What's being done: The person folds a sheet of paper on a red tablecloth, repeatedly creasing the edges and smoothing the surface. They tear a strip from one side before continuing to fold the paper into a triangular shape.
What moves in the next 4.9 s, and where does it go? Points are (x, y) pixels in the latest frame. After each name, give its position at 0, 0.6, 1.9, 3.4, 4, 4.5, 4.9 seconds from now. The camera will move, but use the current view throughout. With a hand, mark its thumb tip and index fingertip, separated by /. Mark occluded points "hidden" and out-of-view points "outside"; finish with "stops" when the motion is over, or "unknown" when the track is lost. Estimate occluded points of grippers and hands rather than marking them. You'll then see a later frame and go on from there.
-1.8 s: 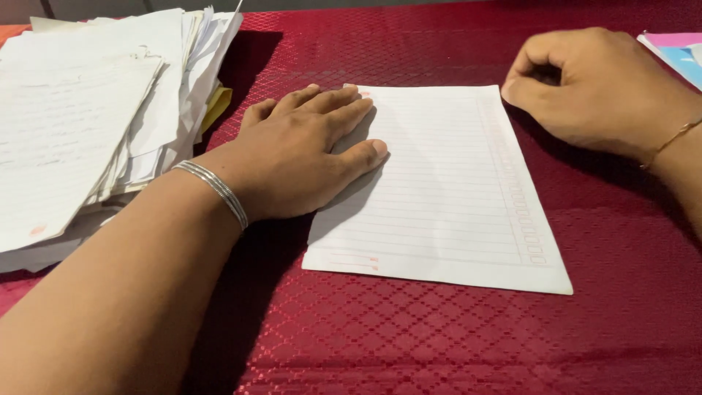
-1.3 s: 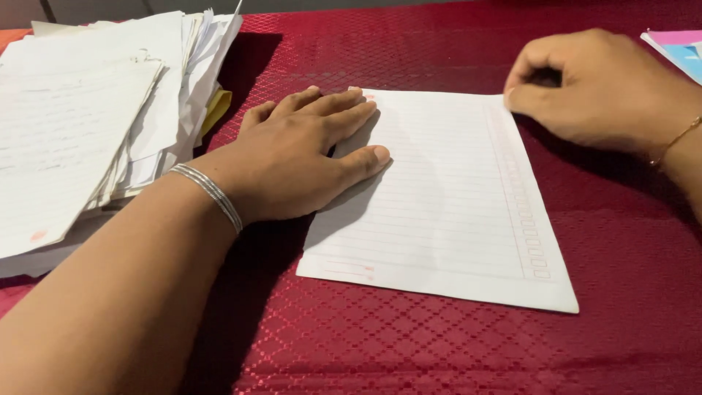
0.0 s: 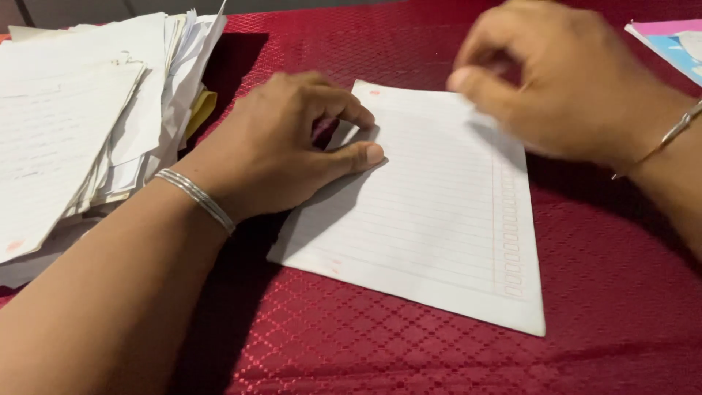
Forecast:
white lined sheet of paper: (422, 192) (407, 193) (442, 184) (451, 185) (455, 186) stops
left hand: (380, 154)/(360, 120) (380, 148)/(396, 149) (434, 184)/(391, 111) (437, 207)/(384, 108) (440, 210)/(386, 110) (443, 209)/(387, 110) (446, 217)/(377, 108)
right hand: (465, 79)/(475, 74) (445, 144)/(446, 141) (453, 136)/(448, 130) (481, 104)/(487, 117) (508, 81)/(511, 88) (478, 96)/(485, 103) (437, 136)/(436, 138)

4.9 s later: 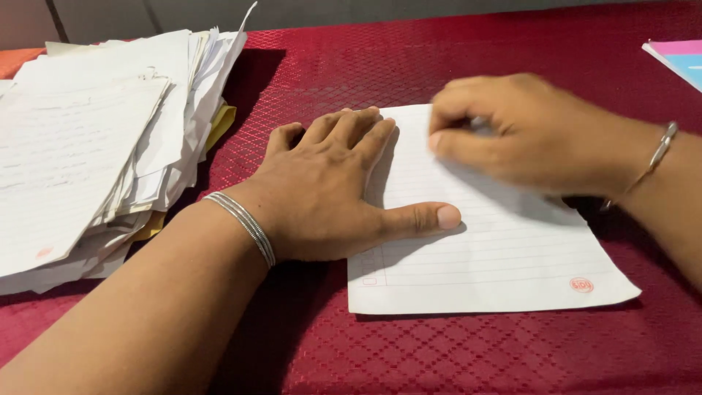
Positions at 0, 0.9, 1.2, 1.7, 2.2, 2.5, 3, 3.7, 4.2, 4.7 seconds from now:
white lined sheet of paper: (458, 201) (443, 199) (442, 200) (444, 196) (444, 194) (447, 195) (448, 196) (471, 207) (456, 205) (455, 203)
left hand: (450, 228)/(382, 120) (428, 232)/(373, 118) (427, 223)/(375, 120) (407, 184)/(374, 117) (409, 184)/(373, 116) (409, 180)/(374, 113) (414, 184)/(376, 113) (432, 202)/(391, 126) (452, 174)/(429, 165) (444, 141)/(422, 133)
right hand: (440, 148)/(439, 150) (424, 175)/(432, 169) (504, 105)/(508, 112) (497, 108)/(502, 118) (473, 106)/(485, 114) (422, 152)/(429, 162) (432, 149)/(434, 153) (469, 116)/(472, 123) (471, 224)/(445, 119) (469, 229)/(444, 126)

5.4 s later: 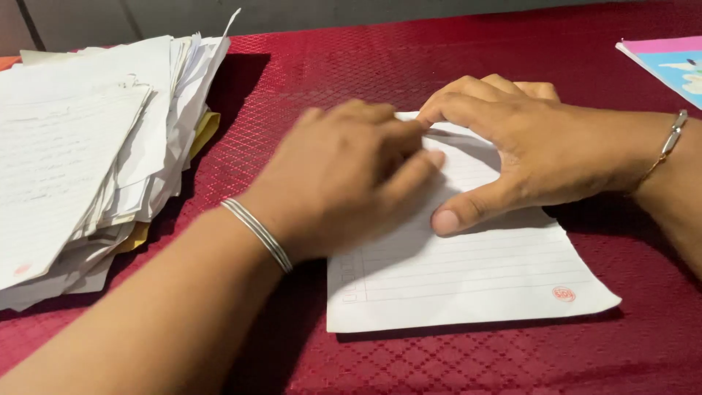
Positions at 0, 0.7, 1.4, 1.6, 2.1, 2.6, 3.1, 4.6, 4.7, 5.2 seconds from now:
white lined sheet of paper: (439, 208) (442, 209) (437, 206) (438, 204) (435, 204) (426, 204) (411, 203) (441, 203) (425, 197) (397, 185)
left hand: (435, 167)/(406, 172) (358, 101)/(333, 112) (445, 141)/(419, 146) (362, 108)/(345, 107) (363, 111)/(344, 117) (366, 122)/(351, 125) (342, 120)/(320, 129) (431, 149)/(420, 139) (415, 152)/(404, 151) (378, 162)/(358, 152)
right hand: (454, 233)/(427, 135) (443, 230)/(427, 135) (451, 227)/(418, 135) (440, 226)/(421, 132) (444, 226)/(422, 133) (436, 213)/(425, 136) (441, 236)/(418, 127) (423, 230)/(421, 195) (409, 208)/(392, 125) (421, 157)/(418, 127)

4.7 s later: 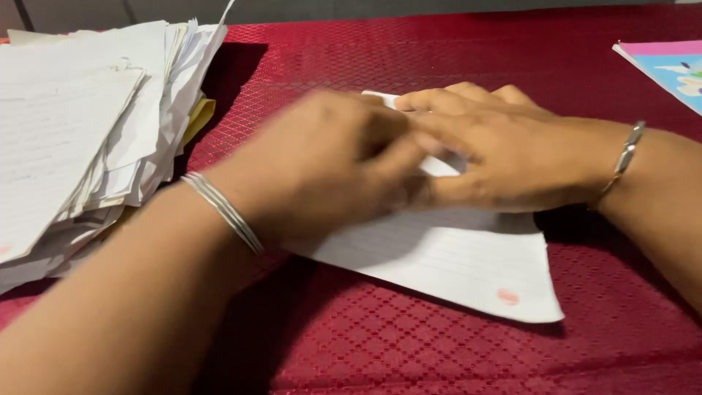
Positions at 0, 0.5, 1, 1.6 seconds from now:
white lined sheet of paper: (428, 192) (401, 179) (423, 168) (414, 156)
left hand: (422, 144)/(410, 145) (383, 155)/(363, 146) (393, 167)/(391, 138) (397, 168)/(375, 123)
right hand: (413, 201)/(397, 120) (425, 152)/(422, 123) (470, 126)/(460, 123) (495, 102)/(503, 104)

